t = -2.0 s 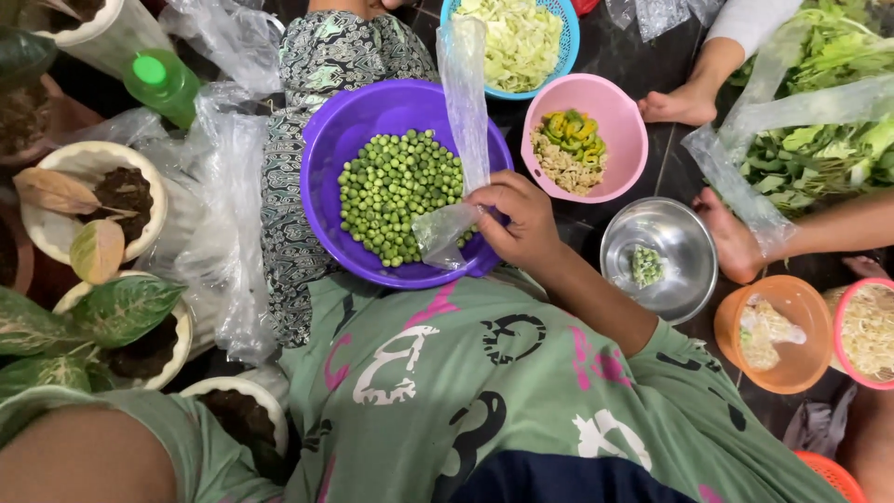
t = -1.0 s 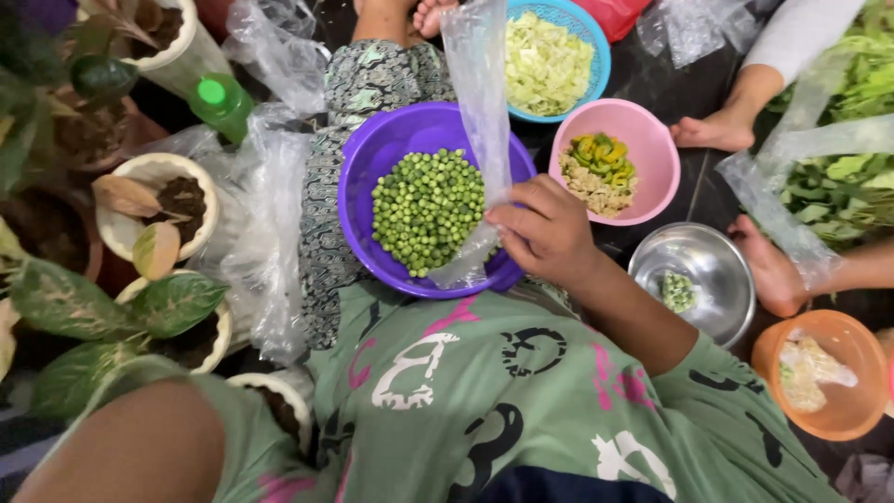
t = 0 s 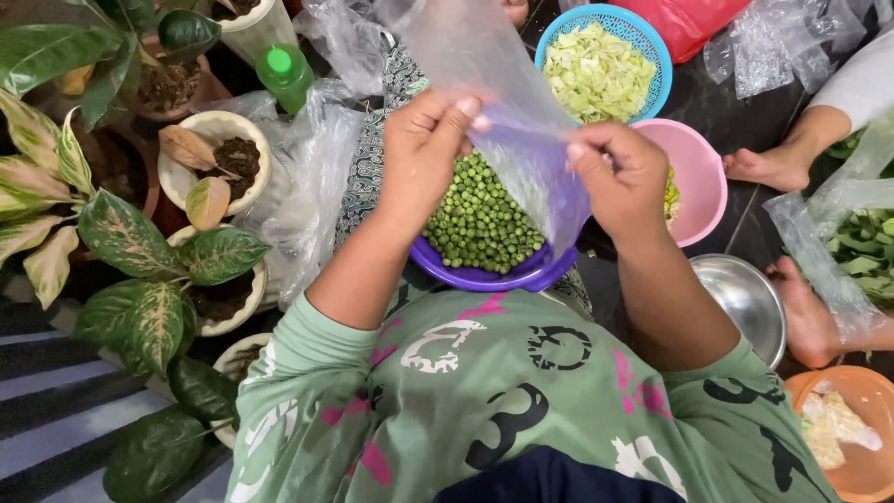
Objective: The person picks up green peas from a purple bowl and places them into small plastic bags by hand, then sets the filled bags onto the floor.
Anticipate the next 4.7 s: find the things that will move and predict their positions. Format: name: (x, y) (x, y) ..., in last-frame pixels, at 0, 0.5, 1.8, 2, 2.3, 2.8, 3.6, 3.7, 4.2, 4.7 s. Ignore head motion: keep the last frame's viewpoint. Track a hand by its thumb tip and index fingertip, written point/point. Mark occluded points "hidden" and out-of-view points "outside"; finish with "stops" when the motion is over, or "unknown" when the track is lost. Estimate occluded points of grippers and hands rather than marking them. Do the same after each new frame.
small clear plastic bag: (496, 105) (513, 115) (463, 183) (489, 188) (534, 207) (505, 203) (483, 168) (482, 174) (528, 140) (530, 144)
left hand: (473, 103)/(488, 110) (465, 114)/(503, 91) (488, 211)/(489, 232) (487, 205)/(486, 222) (515, 245)/(507, 245) (498, 222)/(508, 231) (502, 219)/(505, 221) (511, 230)/(511, 222) (531, 223)/(507, 180) (487, 185)/(502, 173)
right hand: (574, 143)/(567, 139) (544, 219)/(592, 130) (539, 197)/(525, 201) (527, 225)/(525, 233) (554, 247)/(553, 251) (539, 207)/(531, 200) (522, 208)/(540, 197) (541, 192)/(551, 188) (553, 193)/(560, 192) (552, 183)/(558, 188)

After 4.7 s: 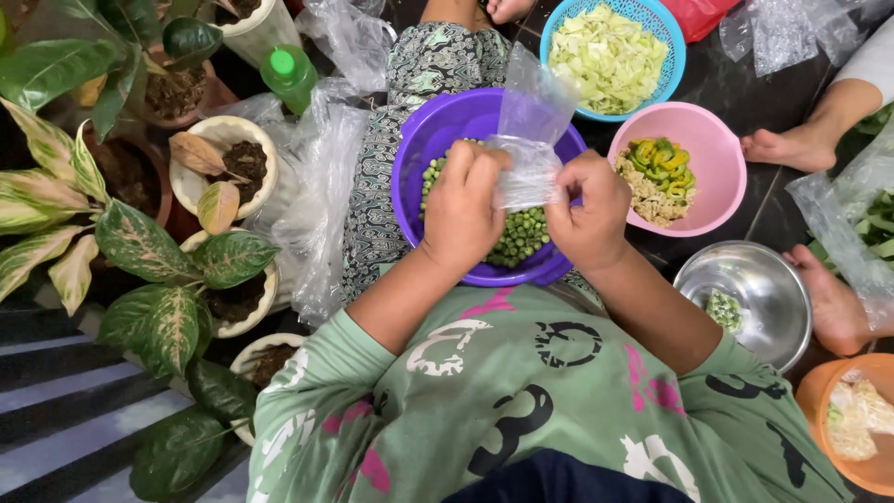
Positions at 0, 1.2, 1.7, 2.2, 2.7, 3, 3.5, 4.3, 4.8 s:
small clear plastic bag: (531, 136) (503, 164) (453, 136) (465, 145) (513, 176) (511, 180) (502, 180) (458, 202) (501, 192)
handful of green peas: hidden hidden hidden (528, 184) (561, 121) (541, 105) hidden hidden hidden
left hand: (488, 179)/(503, 167) (507, 181)/(499, 131) (476, 156)/(458, 98) (466, 167)/(463, 112) (528, 202)/(517, 165) (527, 205)/(514, 168) (517, 204)/(504, 149) (460, 172)/(462, 165) (509, 149)/(491, 159)
right hand: (555, 174)/(561, 180) (555, 129)/(539, 136) (493, 251)/(479, 217) (518, 143)/(515, 159) (589, 60)/(574, 87) (560, 99)/(555, 118) (553, 137)/(555, 150) (507, 218)/(494, 199) (607, 83)/(594, 95)

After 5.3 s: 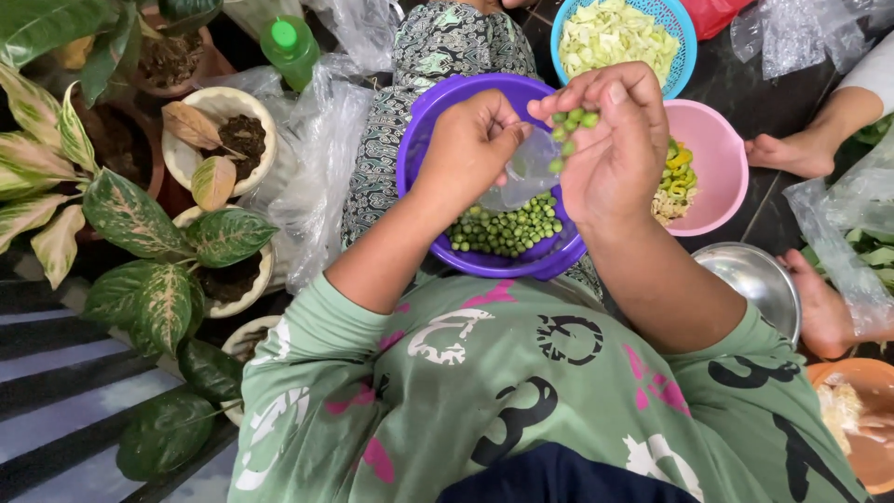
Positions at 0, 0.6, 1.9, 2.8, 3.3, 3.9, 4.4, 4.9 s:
small clear plastic bag: (521, 168) (490, 139) (498, 162) (544, 145) (566, 192) (514, 209) (521, 130) (531, 169)
left hand: (524, 129)/(516, 140) (483, 99)/(473, 112) (494, 120)/(489, 131) (521, 132)/(521, 93) (535, 236)/(559, 228) (494, 214)/(515, 203) (505, 97)/(512, 106) (525, 145)/(541, 137)
right hand: (606, 93)/(590, 101) (528, 178)/(520, 158) (590, 50)/(569, 85) (522, 136)/(517, 135) (732, 15)/(688, 49) (560, 217)/(572, 218) (517, 232)/(509, 250) (526, 194)/(533, 174)

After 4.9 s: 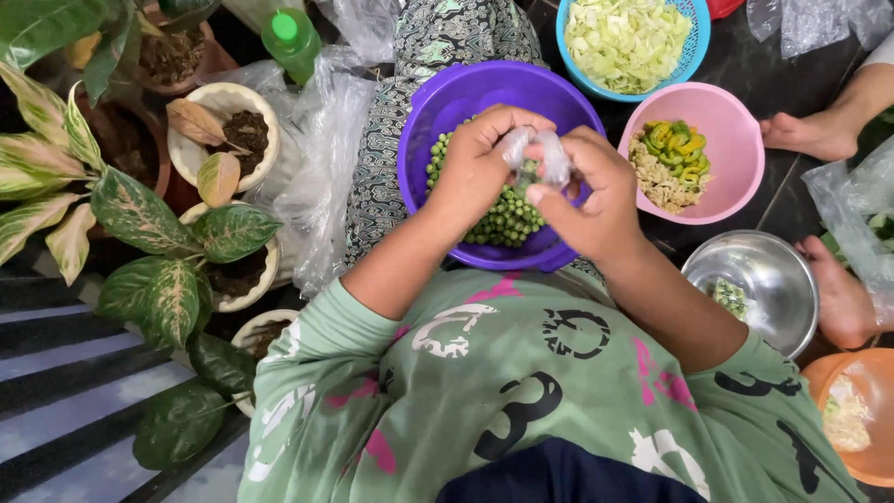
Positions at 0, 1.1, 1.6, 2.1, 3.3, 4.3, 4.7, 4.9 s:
small clear plastic bag: (534, 158) (555, 192) (592, 195) (747, 306) (721, 303) stops
small clear plastic bag: hidden hidden hidden hidden (427, 115) (524, 152) (502, 175) (525, 211)
left hand: (528, 132)/(545, 124) (554, 181)/(567, 185) (564, 206)/(568, 177) (343, 171)/(320, 161) (290, 130)/(352, 80) (509, 175)/(512, 175) (514, 188)/(516, 217) (521, 187)/(520, 211)
right hand: (529, 184)/(536, 162) (574, 194)/(562, 180) (637, 173)/(641, 175) (794, 288)/(783, 278) (562, 165)/(555, 165) (560, 179)/(552, 177) (557, 202)/(550, 219) (555, 242)/(551, 246)

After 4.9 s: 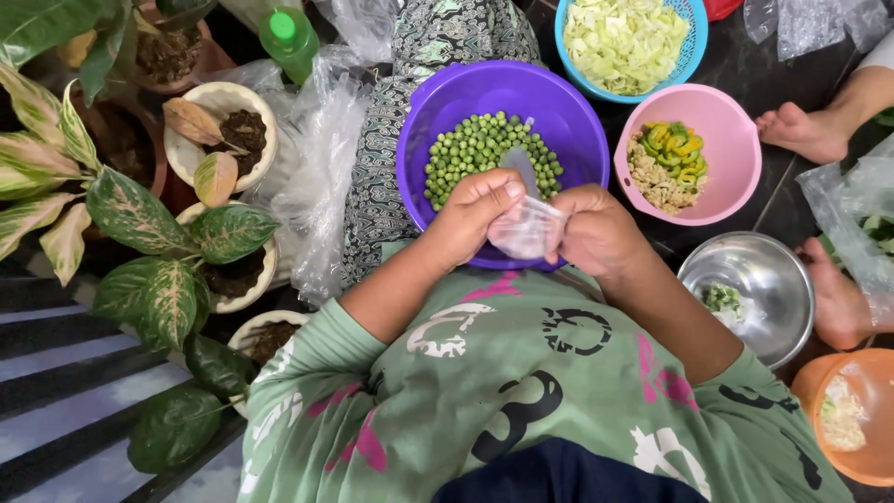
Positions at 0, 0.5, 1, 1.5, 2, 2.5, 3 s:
small clear plastic bag: (525, 210) (511, 174) (511, 168) (523, 156) (514, 139) (537, 144) (551, 135)
left hand: (521, 185)/(520, 209) (487, 153)/(497, 168) (500, 169)/(511, 180) (537, 207)/(509, 138) (519, 193)/(518, 168) (489, 172)/(484, 183) (505, 175)/(492, 190)
right hand: (555, 240)/(551, 244) (551, 209)/(550, 165) (552, 192)/(545, 185) (565, 178)/(568, 180) (543, 190)/(558, 197) stops

